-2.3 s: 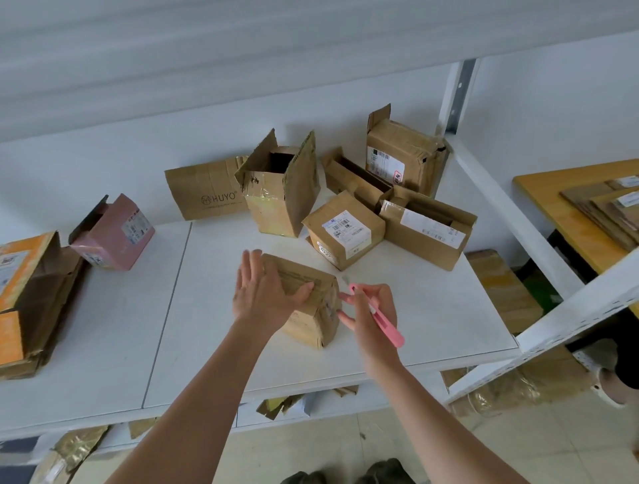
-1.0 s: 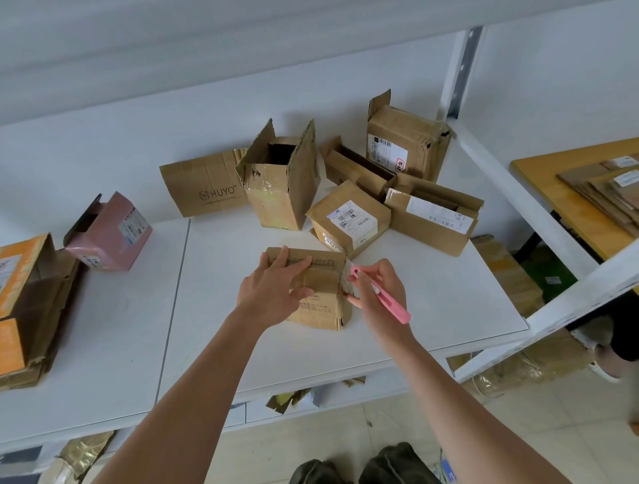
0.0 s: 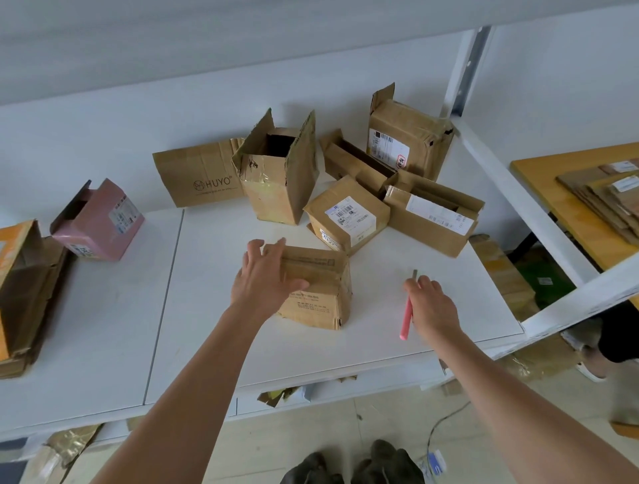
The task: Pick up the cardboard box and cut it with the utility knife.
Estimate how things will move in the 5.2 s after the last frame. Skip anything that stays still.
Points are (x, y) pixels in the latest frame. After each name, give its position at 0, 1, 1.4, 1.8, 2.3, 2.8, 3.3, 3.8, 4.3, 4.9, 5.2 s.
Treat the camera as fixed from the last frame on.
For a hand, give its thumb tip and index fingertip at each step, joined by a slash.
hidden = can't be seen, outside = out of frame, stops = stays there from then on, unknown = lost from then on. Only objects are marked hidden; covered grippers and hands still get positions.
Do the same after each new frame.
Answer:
brown cardboard box with 6367 sticker: (312, 285) (297, 286) (299, 285) (301, 284) (302, 282) (308, 274) (302, 268) (301, 266) (296, 291) stops
left hand: (306, 280)/(281, 237) (291, 298)/(285, 254) (287, 295)/(287, 256) (291, 297)/(290, 256) (291, 296)/(291, 256) (307, 297)/(297, 252) (297, 305)/(278, 284) (293, 310)/(279, 283) (307, 304)/(319, 266) (277, 327)/(294, 300) (276, 326)/(292, 301)
right hand: (413, 308)/(409, 284) (313, 302)/(318, 269) (299, 297)/(321, 253) (301, 298)/(320, 257) (306, 309)/(313, 259) (347, 303)/(320, 278) (332, 304)/(316, 278) (328, 303)/(316, 276) (346, 312)/(340, 277) (326, 328)/(315, 300) (332, 334)/(324, 307)

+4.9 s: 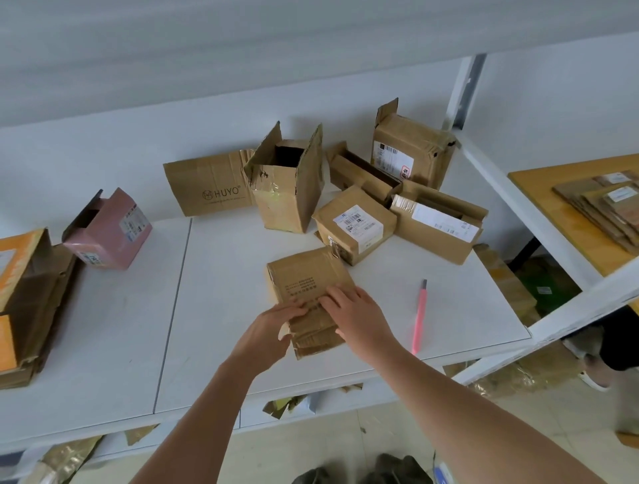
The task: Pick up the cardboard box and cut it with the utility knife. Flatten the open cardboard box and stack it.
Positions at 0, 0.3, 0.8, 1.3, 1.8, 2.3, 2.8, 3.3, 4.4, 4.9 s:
brown cardboard box with 6367 sticker: (312, 296) (309, 298) (308, 300) (311, 301) (309, 302) (299, 316) (288, 328) (288, 321) (180, 322) outside
left hand: (289, 333)/(305, 306) (288, 333)/(303, 307) (294, 344)/(303, 312) (302, 328)/(307, 316) (289, 309)/(294, 310) (266, 336)/(273, 342) (255, 344)/(260, 339) (257, 358)/(249, 317) (103, 365)/(103, 367) outside
right hand: (337, 335)/(326, 306) (343, 340)/(335, 313) (337, 332)/(322, 301) (338, 307)/(334, 300) (326, 312)/(355, 280) (349, 323)/(330, 304) (323, 328)/(317, 314) (322, 327)/(320, 296) (228, 296)/(240, 295) outside

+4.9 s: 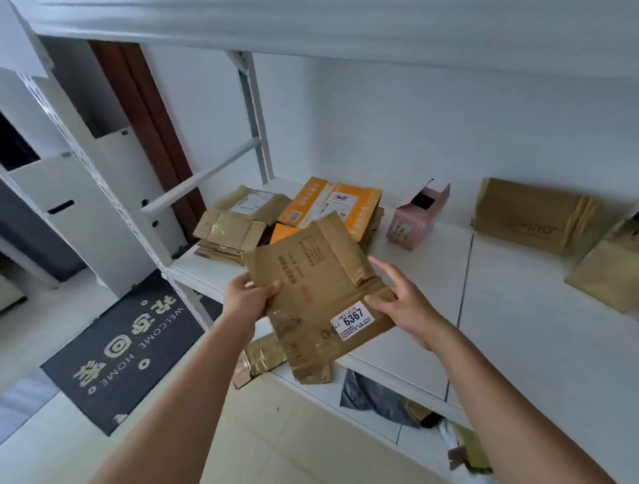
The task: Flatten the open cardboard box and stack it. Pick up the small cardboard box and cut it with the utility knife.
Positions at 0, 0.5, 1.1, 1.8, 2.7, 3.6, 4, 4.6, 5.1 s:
brown cardboard box with 6367 sticker: (318, 292) (241, 200) (244, 221) (241, 213) hidden hidden hidden hidden hidden
left hand: (280, 283)/(267, 275) (213, 225)/(202, 208) (219, 237)/(223, 206) (224, 232)/(237, 207) (504, 340)/(515, 306) outside outside outside outside
right hand: (362, 297)/(366, 258) (268, 214)/(280, 196) (252, 245)/(271, 226) (245, 241)/(256, 209) (577, 388)/outside outside outside outside outside

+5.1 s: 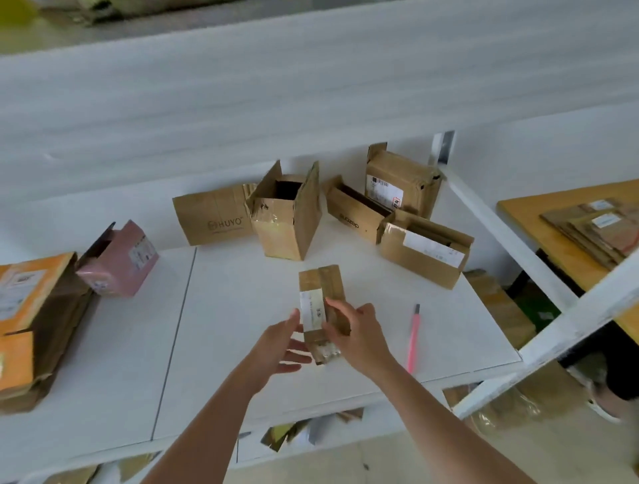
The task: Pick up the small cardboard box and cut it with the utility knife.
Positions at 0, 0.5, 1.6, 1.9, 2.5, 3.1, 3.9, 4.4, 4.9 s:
pink utility knife: (413, 339) (413, 339) (358, 288) (354, 297) (349, 300) (351, 302) (384, 360) (410, 331) (383, 322)
small cardboard box with white shipping label: (324, 312) (322, 330) (325, 332) (321, 331) (318, 334) (324, 336) (329, 340) (316, 341) (304, 332)
left hand: (298, 305)/(311, 333) (320, 323)/(288, 293) (321, 318)/(303, 291) (315, 311)/(302, 294) (313, 309)/(300, 294) (315, 309)/(304, 295) (317, 309)/(308, 293) (301, 314)/(273, 311) (290, 318)/(294, 294)
right hand: (322, 321)/(326, 296) (360, 314)/(348, 298) (330, 286)/(328, 282) (329, 289)/(333, 291) (328, 292)/(331, 292) (329, 295)/(331, 294) (352, 349)/(361, 362) (379, 310)/(377, 312) (355, 306)/(354, 309)

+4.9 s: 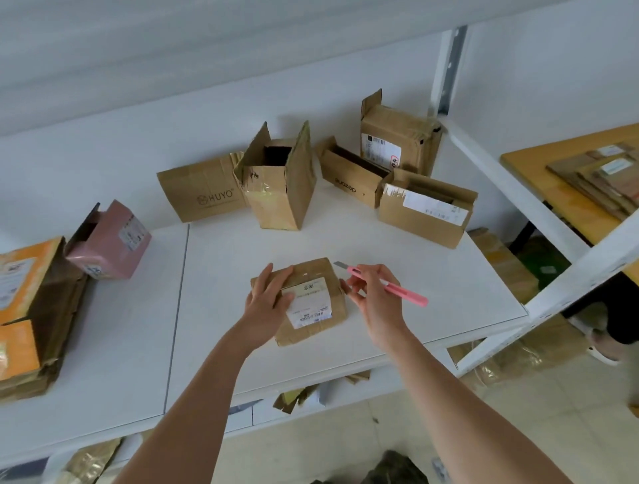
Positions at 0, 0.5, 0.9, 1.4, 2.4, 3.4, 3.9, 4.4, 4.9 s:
pink utility knife: (385, 285) (381, 278) (385, 283) (401, 308) (413, 304) (394, 296) (389, 287) (386, 288) (391, 302)
small cardboard box with white shipping label: (303, 301) (304, 299) (305, 298) (307, 300) (301, 298) (306, 285) stops
left hand: (289, 288)/(292, 264) (302, 303)/(290, 265) (300, 302)/(291, 266) (301, 305)/(294, 267) (301, 293)/(279, 265) (322, 287)/(300, 257) (317, 283)/(301, 255) stops
right hand: (355, 272)/(355, 274) (351, 267)/(352, 273) (351, 274)/(357, 283) (371, 297)/(372, 304) (373, 289)/(374, 297) (361, 273)/(363, 277) (358, 265)/(360, 271) (357, 270)/(358, 280) (362, 283)/(363, 293)

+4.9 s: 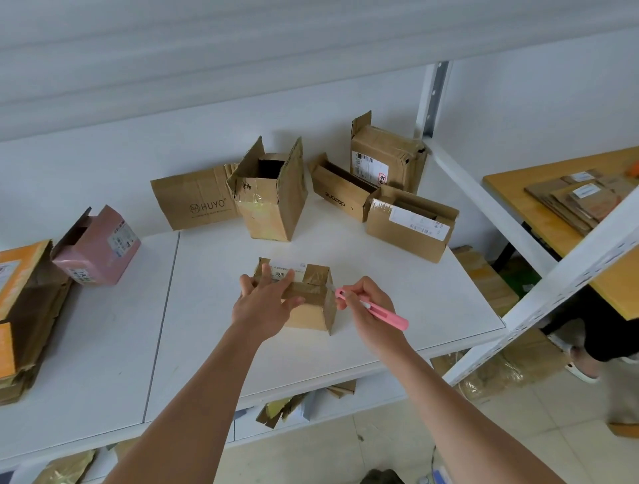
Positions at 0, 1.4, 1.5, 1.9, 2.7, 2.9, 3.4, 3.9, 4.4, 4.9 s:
pink utility knife: (372, 308) (391, 316) (388, 315) (370, 309) stops
small cardboard box with white shipping label: (297, 294) (297, 298) (295, 296) (291, 298) (267, 304) (268, 306) (268, 310) (277, 313) (266, 305) (268, 303)
left hand: (301, 293)/(292, 267) (300, 287)/(267, 266) (299, 287)/(248, 274) (298, 291)/(260, 293) (251, 304)/(245, 268) (254, 305)/(245, 270) (248, 307)/(245, 272) (255, 312)/(253, 266) (245, 300)/(234, 274) (259, 307)/(236, 273)
right hand: (347, 292)/(348, 301) (388, 304)/(389, 296) (394, 308)/(388, 290) (315, 268)/(307, 247) (261, 304)/(280, 275) (260, 302)/(282, 276) (280, 301)/(277, 282) (303, 302)/(298, 258) (275, 277)/(275, 255) (279, 279)/(280, 258)

